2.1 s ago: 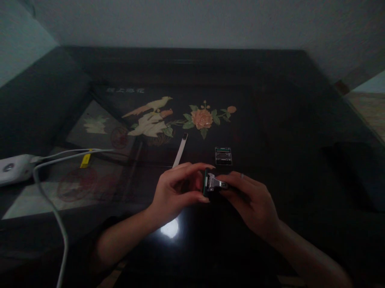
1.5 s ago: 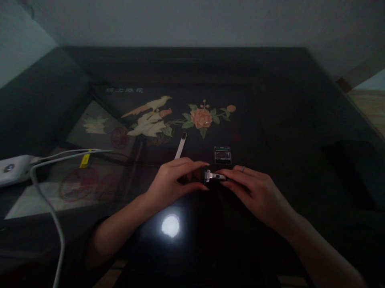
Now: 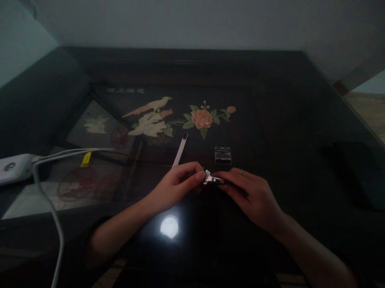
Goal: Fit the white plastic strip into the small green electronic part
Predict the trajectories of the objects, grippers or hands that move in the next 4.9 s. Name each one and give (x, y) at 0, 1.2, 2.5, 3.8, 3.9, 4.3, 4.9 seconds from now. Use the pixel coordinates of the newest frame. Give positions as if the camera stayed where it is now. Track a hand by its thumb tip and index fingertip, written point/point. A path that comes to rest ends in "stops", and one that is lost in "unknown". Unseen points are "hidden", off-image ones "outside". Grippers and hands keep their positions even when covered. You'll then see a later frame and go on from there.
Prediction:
safety razor with silver handle: (215, 179) (215, 180) (214, 181) (214, 181) (214, 181) (214, 180) (222, 173)
left hand: (212, 172)/(200, 187) (207, 172)/(199, 188) (210, 171)/(200, 186) (208, 172)/(198, 187) (208, 172)/(199, 187) (205, 167)/(199, 187) (210, 178)/(204, 170)
right hand: (220, 185)/(211, 178) (220, 184)/(210, 178) (219, 185)/(209, 179) (219, 185)/(210, 178) (219, 185)/(210, 178) (219, 185)/(211, 177) (223, 181)/(219, 179)

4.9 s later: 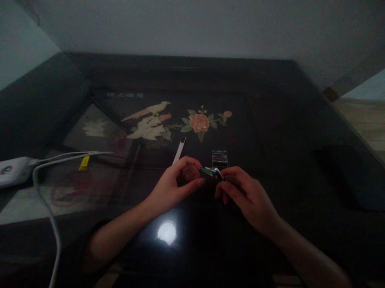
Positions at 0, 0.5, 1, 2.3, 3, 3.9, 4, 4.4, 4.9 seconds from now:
safety razor with silver handle: (218, 174) (210, 182) (222, 181) (264, 160) (262, 160) (265, 147) stops
left hand: (206, 180)/(201, 172) (198, 182)/(201, 180) (200, 180)/(202, 180) (208, 191)/(210, 192) (210, 194)/(212, 195) (212, 174)/(219, 175) (213, 163)/(219, 161) (213, 155)/(216, 151) (214, 157)/(216, 153)
right hand: (220, 182)/(215, 180) (213, 188)/(207, 188) (219, 186)/(216, 181) (258, 154)/(260, 153) (256, 154)/(258, 155) (227, 155)/(223, 153) stops

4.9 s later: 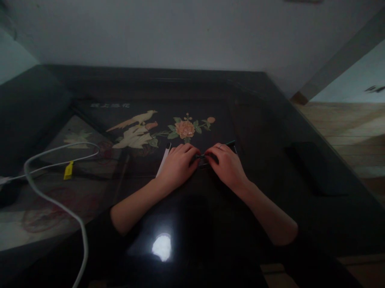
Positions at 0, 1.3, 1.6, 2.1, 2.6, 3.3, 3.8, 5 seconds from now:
left hand: (198, 160)/(200, 156) (202, 155)/(208, 148) (208, 157)/(211, 153) (201, 156)/(206, 152) (201, 161)/(203, 160) (202, 157)/(202, 158) (201, 158)/(200, 161) (203, 163)/(201, 165)
right hand: (208, 155)/(204, 156) (207, 152)/(208, 153) (210, 153)/(208, 156) (212, 147)/(212, 152) (204, 154)/(209, 162) (206, 157)/(207, 162) (208, 167)/(207, 154) (207, 172)/(206, 158)

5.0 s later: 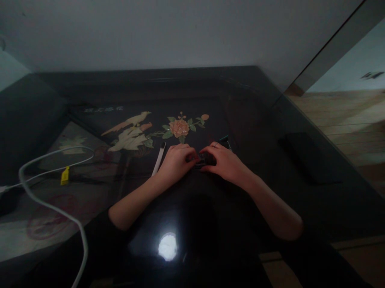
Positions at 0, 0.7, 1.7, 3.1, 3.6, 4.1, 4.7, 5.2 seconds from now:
white plastic strip: (156, 166) (156, 166) (156, 166) (156, 166) (156, 166) (156, 166) (157, 172) (199, 161)
clear plastic cartridge case: (201, 160) (201, 161) (201, 161) (200, 161) (197, 161) (198, 161) (198, 161) (237, 140)
small green razor cartridge: (200, 157) (200, 156) (200, 157) (199, 156) (197, 157) (197, 156) (198, 156) (237, 136)
left hand: (197, 160)/(195, 162) (198, 160)/(193, 163) (196, 159)/(192, 163) (197, 159)/(195, 159) (193, 149)/(193, 152) (165, 148)/(158, 155) (164, 167)/(157, 174) (198, 158)/(192, 166)
right hand: (202, 168)/(200, 155) (202, 168)/(200, 155) (201, 168)/(200, 155) (201, 169)/(201, 156) (201, 169)/(201, 156) (201, 170)/(199, 153) (197, 170)/(197, 155) (234, 150)/(235, 135)

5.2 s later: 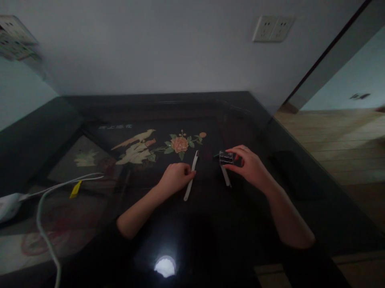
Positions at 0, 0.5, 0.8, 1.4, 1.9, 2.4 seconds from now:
white plastic strip: (191, 175) (202, 172) stops
clear plastic cartridge case: (226, 158) (235, 165) stops
small green razor cartridge: (226, 154) (234, 162) stops
left hand: (194, 172)/(188, 180) (205, 169)/(200, 176) (206, 169)/(200, 176) (205, 169)/(199, 175) (203, 166)/(197, 175) (207, 188)/(206, 176)
right hand: (224, 166)/(225, 153) (236, 171)/(232, 161) (230, 166)/(235, 175) (219, 177)/(223, 183) (221, 170)/(227, 173) (230, 172)/(228, 161)

